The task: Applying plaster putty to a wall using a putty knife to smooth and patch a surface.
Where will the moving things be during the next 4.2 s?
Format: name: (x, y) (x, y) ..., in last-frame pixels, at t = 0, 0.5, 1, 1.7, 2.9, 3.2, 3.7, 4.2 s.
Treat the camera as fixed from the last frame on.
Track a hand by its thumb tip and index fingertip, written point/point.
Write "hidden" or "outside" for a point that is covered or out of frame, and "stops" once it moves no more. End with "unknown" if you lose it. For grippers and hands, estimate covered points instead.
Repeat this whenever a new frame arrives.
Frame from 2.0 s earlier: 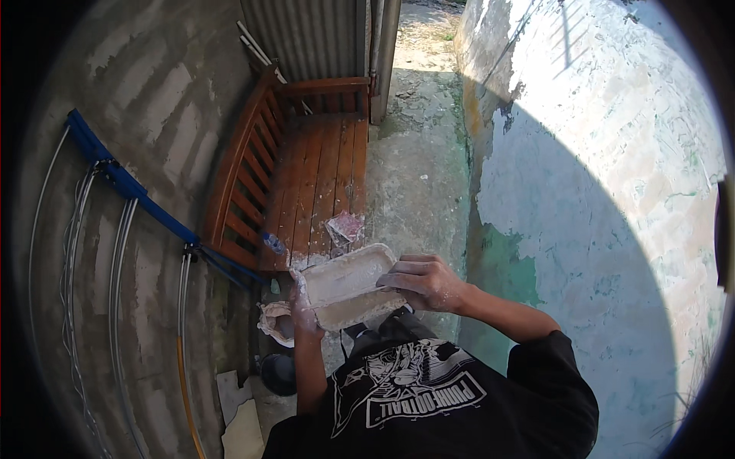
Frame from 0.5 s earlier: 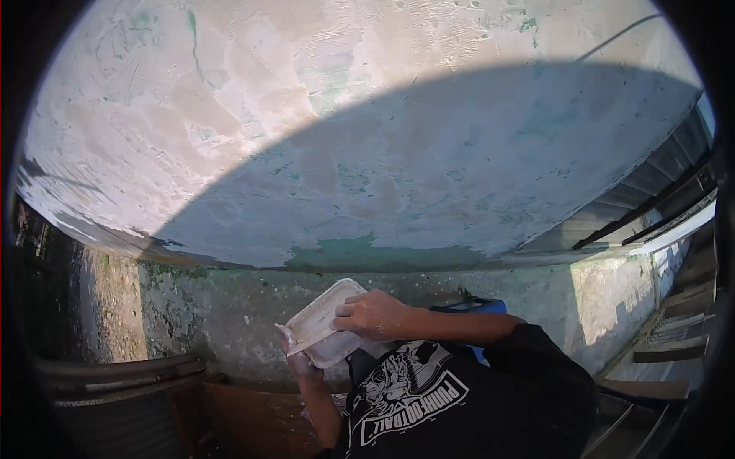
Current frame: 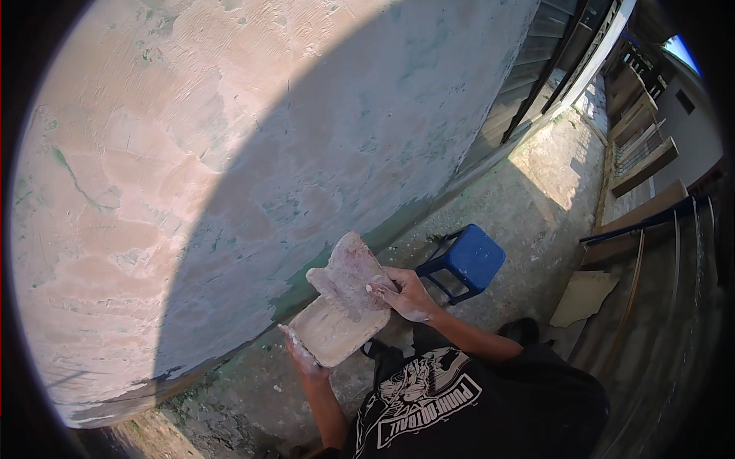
rectangular plastic tray of putty: (333, 329) (373, 277) (378, 278) (356, 284) (360, 275) (364, 273) (366, 274) (363, 282)
wide pink putty scraper: (350, 275) (458, 250) (438, 232) (400, 221) (409, 217) (425, 197) (434, 191) (430, 199)
left hand: (285, 330)/(302, 313) (323, 271)/(345, 263) (350, 262)/(364, 264) (356, 281)/(340, 271) (350, 250)/(350, 258) (355, 250)/(355, 257) (354, 247)/(355, 258) (347, 256)/(351, 265)
right hand: (370, 294)/(367, 285) (463, 262)/(463, 246) (434, 240)/(435, 237) (399, 234)/(406, 223) (407, 227)/(415, 217) (419, 212)/(427, 203) (427, 205)/(434, 197) (425, 212)/(431, 203)

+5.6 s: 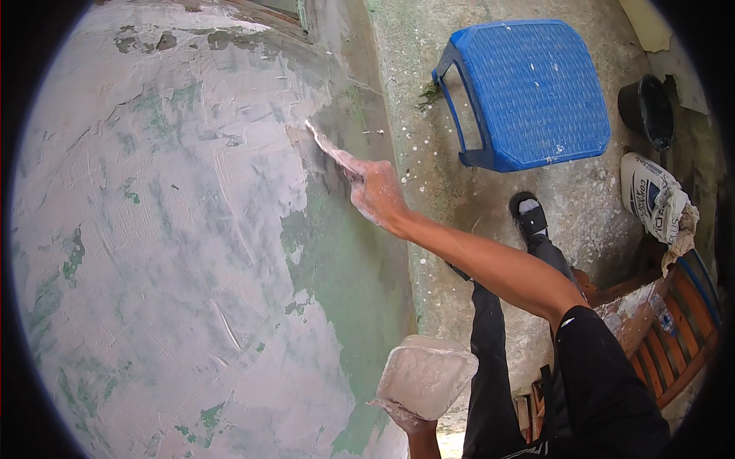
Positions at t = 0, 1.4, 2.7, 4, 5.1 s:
rectangular plastic tray of putty: (426, 378) (434, 381) outside outside outside
wide pink putty scraper: (330, 149) (302, 95) hidden hidden (200, 412)
left hand: (391, 404)/(393, 374) (379, 411)/(400, 374) outside outside outside
right hand: (363, 176)/(343, 153) (337, 130)/(321, 99) unknown

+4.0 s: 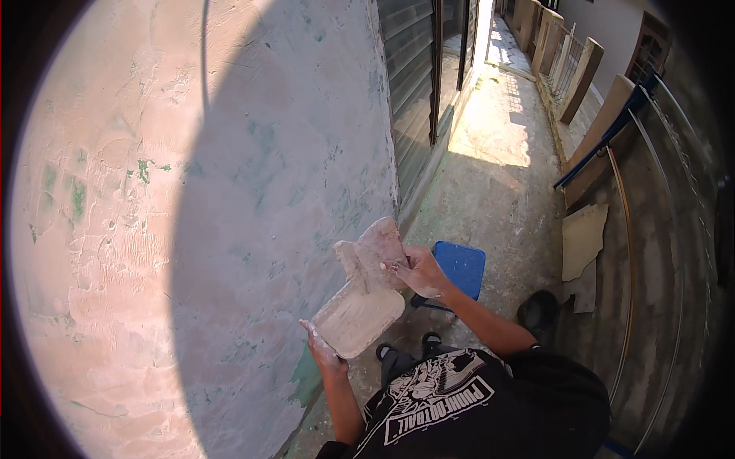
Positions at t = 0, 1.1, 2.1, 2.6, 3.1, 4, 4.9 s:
rectangular plastic tray of putty: (357, 318) (321, 328) (325, 324) (323, 326) (330, 313) (334, 309) (346, 328)
wide pink putty scraper: (373, 255) (345, 253) (374, 210) (359, 213) (365, 246) (354, 259) (378, 263)
left hand: (304, 323)/(328, 309) (277, 324)/(297, 314) (283, 321)/(302, 312) (279, 326)/(299, 315) (288, 313)/(306, 303) (293, 318)/(309, 305) (307, 343)/(321, 327)
right hand: (388, 270)/(382, 261) (347, 266)/(349, 257) (375, 219)/(370, 220) (353, 230)/(357, 219) (363, 265)/(366, 249) (357, 274)/(356, 264) (386, 268)/(380, 265)

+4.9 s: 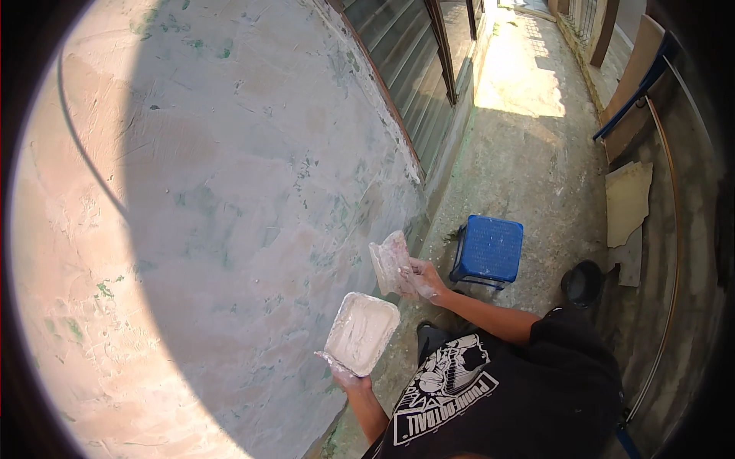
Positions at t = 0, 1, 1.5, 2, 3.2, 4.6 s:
rectangular plastic tray of putty: (362, 334) (364, 339) (352, 359) (344, 364) (309, 385) (325, 373)
wide pink putty scraper: (392, 264) (370, 360) (344, 379) (375, 347) (350, 268) (383, 256)
left hand: (323, 353)/(337, 334) (325, 360)/(346, 342) (309, 372)/(330, 357) (302, 372)/(324, 357) (279, 396)/(292, 381) (291, 384)/(308, 368)
right hand: (399, 269)/(394, 265) (391, 365)/(378, 360) (373, 380)/(357, 378) (386, 355)/(379, 342) (351, 284)/(353, 271) (380, 261)/(378, 259)

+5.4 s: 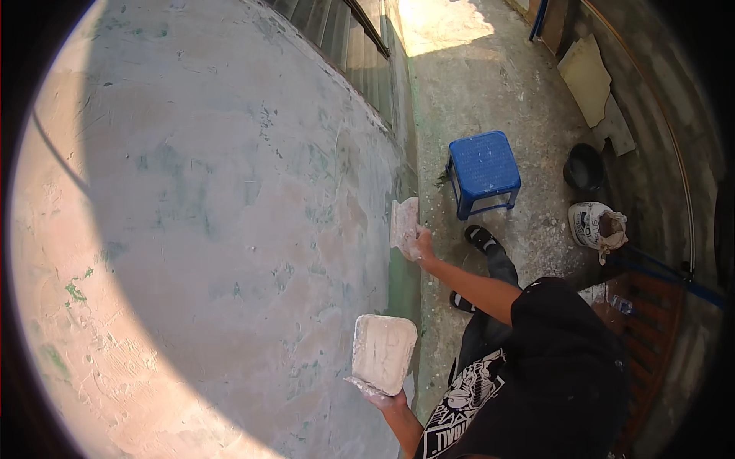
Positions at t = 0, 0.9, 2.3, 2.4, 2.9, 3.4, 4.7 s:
rectangular plastic tray of putty: (382, 353) (398, 351) (384, 372) (383, 373) (382, 367) (382, 353) (391, 350)
wide pink putty scraper: (404, 226) (396, 229) (347, 253) (351, 265) (352, 246) (367, 289) (391, 374)
left hand: (350, 380)/(361, 356) (363, 373)/(375, 348) (349, 400)/(359, 370) (348, 399)/(358, 371) (347, 396)/(357, 370) (340, 380)/(355, 356) (349, 372)/(367, 351)
right hand: (405, 233)/(403, 229) (399, 235)/(396, 230) (357, 277)/(351, 265) (361, 288)/(355, 278) (357, 268)/(355, 256) (388, 285)/(385, 280) (422, 363)/(405, 368)

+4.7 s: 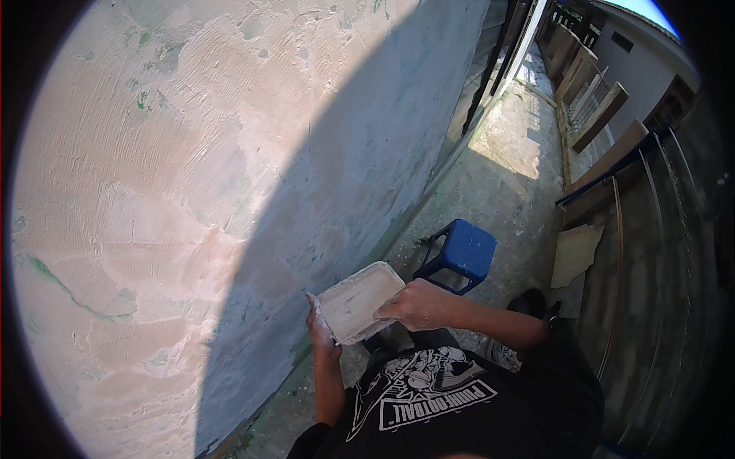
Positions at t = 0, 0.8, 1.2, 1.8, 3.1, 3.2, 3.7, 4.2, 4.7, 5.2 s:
rectangular plastic tray of putty: (358, 303) (374, 287) (362, 293) (348, 292) (344, 299) (342, 299) (346, 309) (348, 309) (334, 316) (337, 307)
wide pink putty scraper: (367, 312) (434, 215) (435, 170) (404, 151) (405, 157) (400, 159) (407, 164) (413, 181) (415, 167) (394, 180)
left hand: (308, 298)/(333, 293) (325, 297)/(347, 279) (320, 304)/(338, 285) (310, 300)/(324, 284) (305, 304)/(320, 291) (303, 305)/(318, 292) (305, 316)/(320, 300) (309, 318)/(323, 302) (294, 327)/(309, 308) (292, 314)/(313, 299)
right hand: (402, 314)/(384, 313) (447, 221)/(434, 212) (438, 178)/(436, 172) (399, 173)/(401, 171) (396, 177)/(398, 169) (394, 181)/(395, 176) (403, 182)/(408, 171) (407, 193)/(407, 191) (414, 177)/(408, 177) (386, 194)/(388, 186)

